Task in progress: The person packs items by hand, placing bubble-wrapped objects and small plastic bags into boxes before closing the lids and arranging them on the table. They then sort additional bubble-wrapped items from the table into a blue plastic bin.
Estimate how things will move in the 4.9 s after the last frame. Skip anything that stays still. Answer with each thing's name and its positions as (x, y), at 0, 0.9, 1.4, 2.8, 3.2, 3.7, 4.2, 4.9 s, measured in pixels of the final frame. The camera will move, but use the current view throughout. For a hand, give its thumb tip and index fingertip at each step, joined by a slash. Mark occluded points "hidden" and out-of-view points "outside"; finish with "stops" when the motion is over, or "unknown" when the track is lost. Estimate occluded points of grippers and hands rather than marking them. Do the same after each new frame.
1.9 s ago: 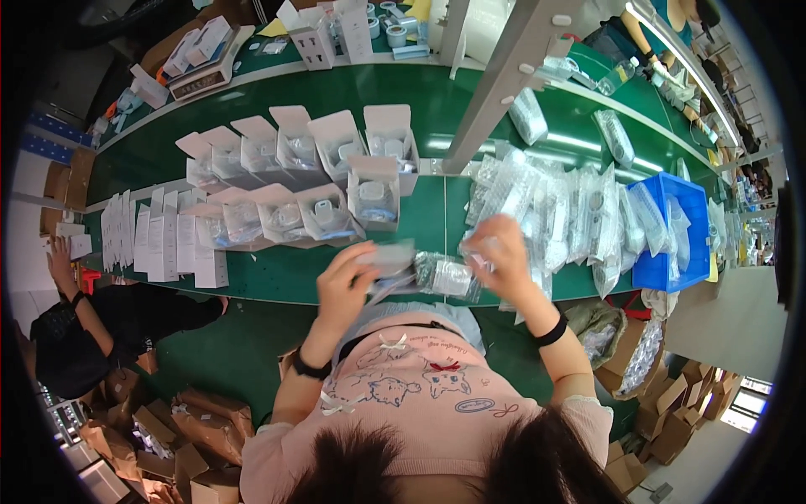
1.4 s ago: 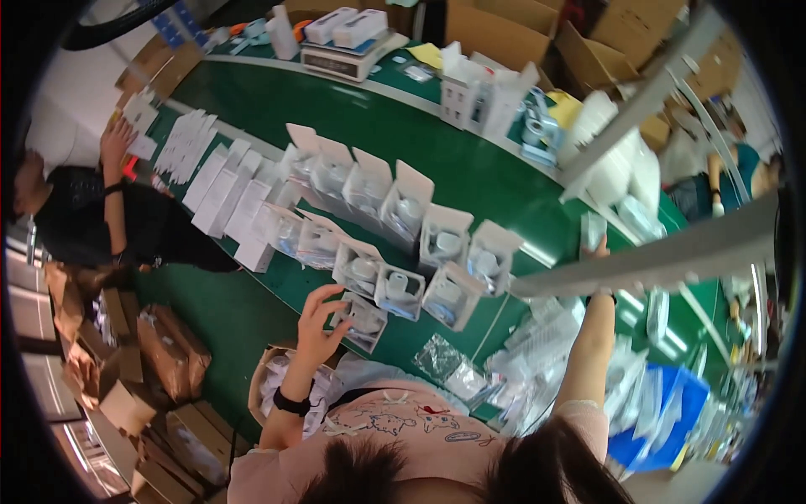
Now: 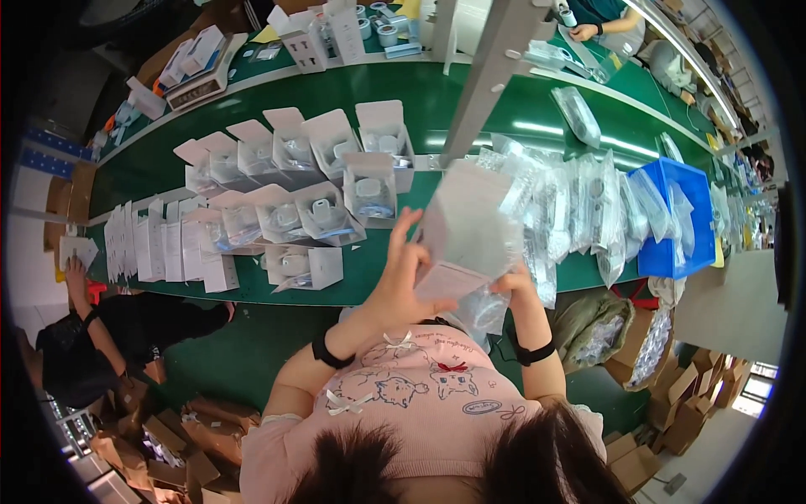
white product box: (466, 233) (451, 206) (422, 247) (381, 255) (373, 250) (365, 248) stops
white product box: hidden hidden hidden hidden hidden (149, 249) (122, 248) (514, 220)
bubble-wrapped handheld fan: (489, 300) (486, 201) (425, 248) hidden hidden hidden hidden hidden
bubble-wrapped handheld fan: (577, 116) (577, 116) (577, 116) (577, 116) (577, 116) (469, 86) (507, 84) (547, 273)
clear plastic bag: (446, 276) (446, 276) (442, 276) (362, 99) stops
left hand: (450, 298)/(431, 225) (448, 264)/(424, 225) (419, 282)/(379, 256) (372, 256)/(365, 251) (194, 241)/(176, 232) (171, 260)/(144, 264) (138, 265)/(122, 273) (480, 311)/(472, 235)
right hand: (500, 286)/(487, 231) (462, 235)/(488, 195) (448, 261)/(451, 245) (409, 285)/(416, 233) (387, 288)/(382, 247) (507, 127)/(513, 113) (524, 100)/(542, 82) (547, 255)/(529, 227)

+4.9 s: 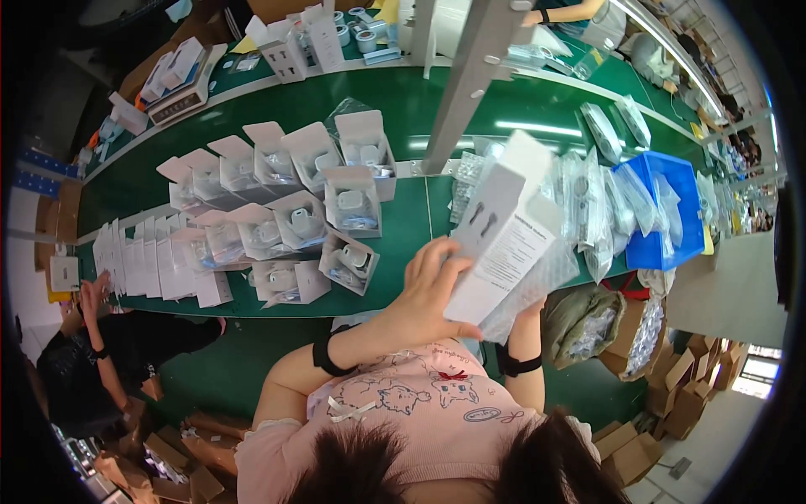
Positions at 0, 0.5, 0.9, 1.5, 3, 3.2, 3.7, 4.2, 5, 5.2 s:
white product box: (290, 281) (290, 281) (290, 281) (290, 281) (290, 281) (290, 281) (290, 281) (295, 276) (263, 291) (253, 292)
white product box: (501, 227) (493, 235) (474, 235) (460, 220) (440, 243) (446, 245) (433, 237) (418, 227) (385, 295) (394, 291)
bubble-wrapped handheld fan: (535, 283) (527, 294) (550, 228) (500, 231) hidden hidden hidden hidden hidden hidden
left hand: (470, 319)/(459, 244) (462, 272)/(464, 209) (453, 273)/(456, 217) (454, 259)/(423, 218) (427, 230)/(426, 228) (432, 234)/(429, 231) (424, 238)/(425, 231) (329, 296)/(279, 286) (298, 302)/(252, 303) (296, 307)/(251, 321)
right hand: (536, 259)/(517, 231) (505, 299)/(506, 244) (549, 222)/(572, 216) (483, 246)/(497, 224) (448, 251)/(453, 247) (452, 270)/(449, 256) (424, 269)/(437, 222) (417, 264)/(428, 224) (403, 315)/(404, 269) (407, 313)/(409, 267)

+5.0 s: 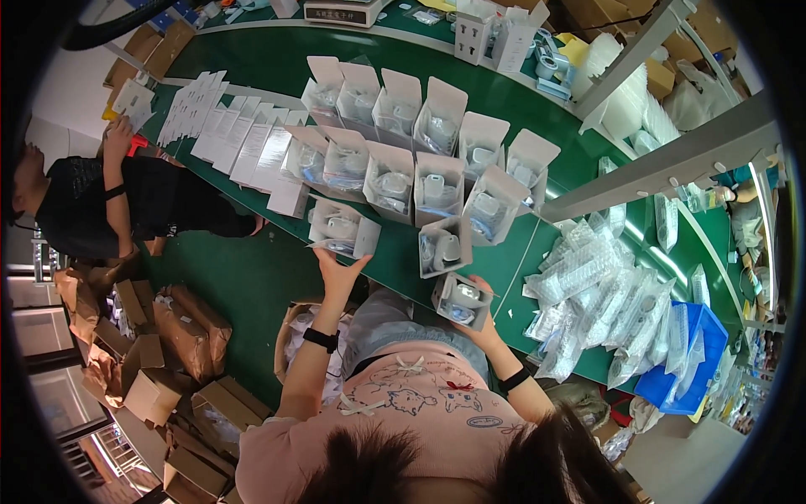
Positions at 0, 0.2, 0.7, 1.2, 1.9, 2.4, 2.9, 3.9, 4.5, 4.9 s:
white product box: (445, 247) (445, 247) (443, 259) (413, 244) (409, 245) (399, 235) (396, 228) stops
white product box: (462, 300) (471, 301) (489, 303) (459, 272) stops
white product box: hidden hidden hidden hidden hidden hidden hidden (217, 76) (587, 323) (546, 304)
bubble-wrapped handheld fan: (611, 202) (611, 202) (611, 202) (611, 202) (558, 163) (584, 154) (649, 221) (612, 339) (572, 378) (582, 360)
left hand: (366, 258)/(321, 234) (367, 263)/(320, 253) (439, 293)/(422, 236) (427, 278)/(383, 237) (421, 274)/(383, 242) (406, 265)/(378, 245) (288, 239)/(287, 229) (200, 168)/(194, 142) (530, 362)/(553, 306) (517, 346)/(547, 294)
right hand: (451, 322)/(477, 284) (456, 322)/(481, 285) (469, 326)/(496, 292) (445, 296)/(471, 256) (559, 161)/(577, 146) (587, 155)/(595, 143) (670, 216)/(662, 203) (620, 346)/(638, 300) (557, 347)/(572, 314) (580, 335)/(595, 319)

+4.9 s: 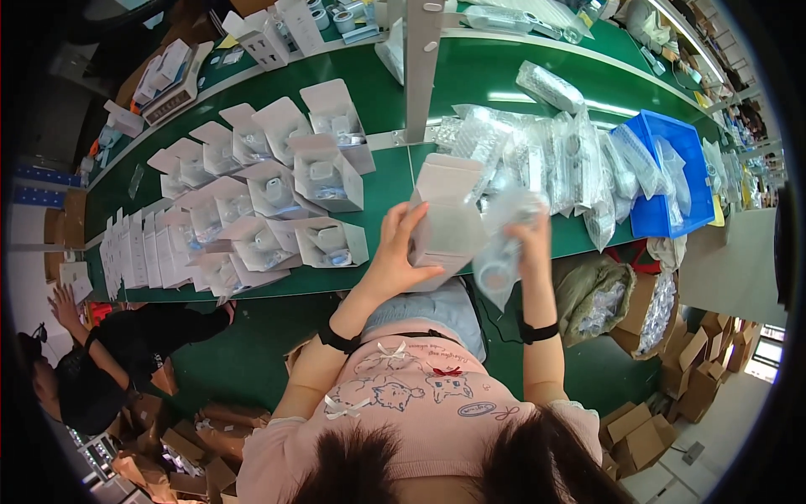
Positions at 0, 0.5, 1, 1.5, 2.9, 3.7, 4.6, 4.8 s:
white product box: (446, 217) (445, 204) (402, 211) (410, 238) (410, 217) stops
bubble-wrapped handheld fan: (506, 246) (516, 200) (414, 211) (415, 236) hidden hidden hidden hidden
bubble-wrapped handheld fan: (392, 53) (392, 53) (392, 53) (392, 53) (392, 53) (392, 53) (251, 90) (233, 46)
bubble-wrapped handheld fan: (550, 87) (550, 87) (550, 87) (550, 87) (471, 89) hidden hidden hidden
small accessory bag: hidden hidden (477, 233) (474, 211) (411, 206) hidden hidden hidden
left hand: (441, 274)/(428, 208) (449, 266)/(437, 218) (419, 245)/(376, 222) (408, 247)/(395, 237) (409, 221)/(385, 185) (257, 60)/(249, 59) (263, 86)/(252, 98) (250, 39)/(247, 45)
right hand: (513, 222)/(522, 197) (533, 192)/(549, 183) (481, 234)/(480, 215) (479, 234)/(490, 214) (470, 93)/(467, 49) (469, 42)/(469, 25) (423, 97)/(424, 65) (431, 81)/(437, 52)

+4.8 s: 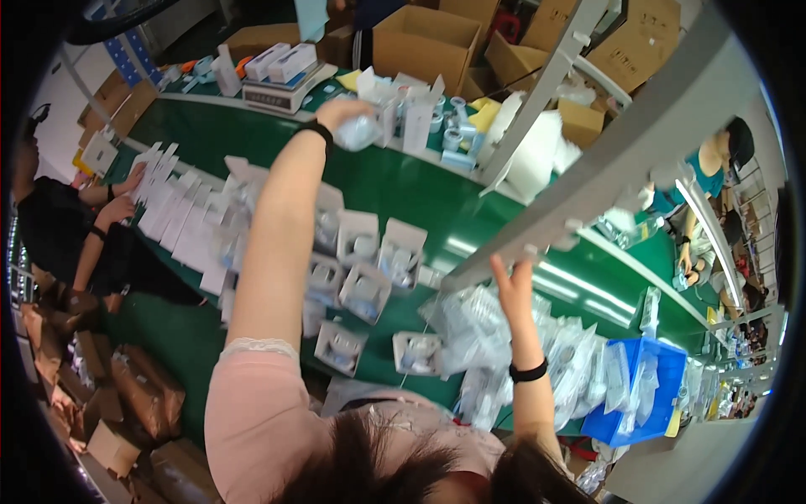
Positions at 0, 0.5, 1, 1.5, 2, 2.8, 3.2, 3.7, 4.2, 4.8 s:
bubble-wrapped handheld fan: (356, 129) (423, 327) (424, 369) (442, 377) (443, 366) (462, 386) (460, 388) (465, 373) (464, 371) (484, 375)
white product box: (233, 189) (233, 189) (233, 189) (233, 189) (235, 192) (313, 94) (325, 95) (321, 89) stops
white product box: (258, 198) (258, 198) (258, 198) (258, 198) (263, 200) (339, 98) (347, 99) stops
white product box: (287, 207) (287, 207) (287, 207) (287, 207) (287, 207) (287, 207) (287, 207) (287, 207) (288, 211) (232, 194)
white product box: (319, 218) (319, 218) (319, 218) (319, 218) (319, 218) (319, 218) (319, 218) (319, 218) (319, 224) (265, 203)
left hand: (369, 112)/(362, 111) (367, 373)/(369, 291) (318, 406)/(340, 375) (246, 179)/(258, 164) (257, 167)/(259, 165) (331, 69)/(330, 69) (337, 72)/(338, 65) (315, 205)/(328, 197) (306, 198)/(312, 194) (250, 174)/(248, 170)
right hand: (490, 264)/(509, 240) (468, 397)/(454, 330) (423, 398)/(416, 343) (416, 409)/(435, 349) (420, 371)/(443, 322) (434, 358)/(461, 325) (438, 354)/(457, 323) (472, 369)/(478, 336) (476, 375)/(476, 341) (506, 365)/(490, 337)

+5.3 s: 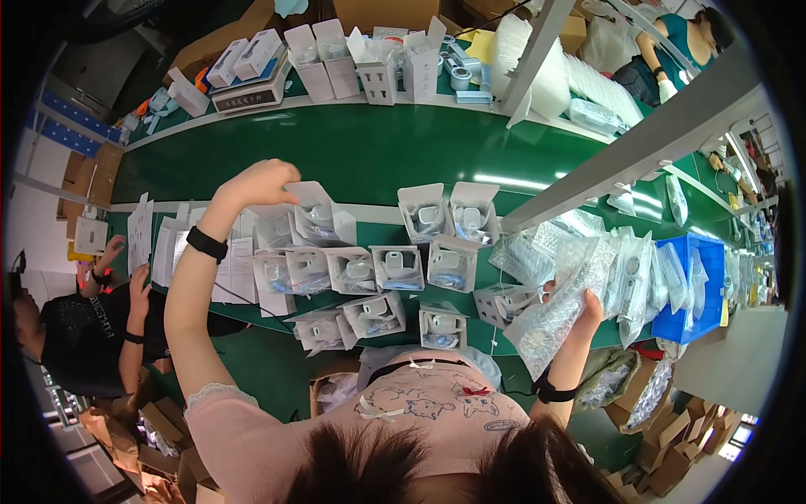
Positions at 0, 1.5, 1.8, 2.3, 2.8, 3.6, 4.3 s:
bubble-wrapped handheld fan: (560, 302) (569, 344) (566, 334) (566, 321) (568, 305) (567, 305) (593, 310)
white product box: (475, 212) (475, 212) (475, 212) (398, 149) (389, 103) (385, 121) (369, 140)
left hand: (298, 195)/(300, 178) (475, 223)/(492, 198) (399, 155)/(390, 137) (402, 142)/(374, 114) (395, 119)/(363, 101) (401, 154)/(362, 135) (436, 264)/(452, 212)
right hand: (590, 292)/(567, 268) (596, 338)/(586, 306) (595, 329)/(585, 301) (589, 313)/(582, 289) (593, 301)/(586, 280) (591, 301)/(584, 279) (617, 301)/(601, 280)

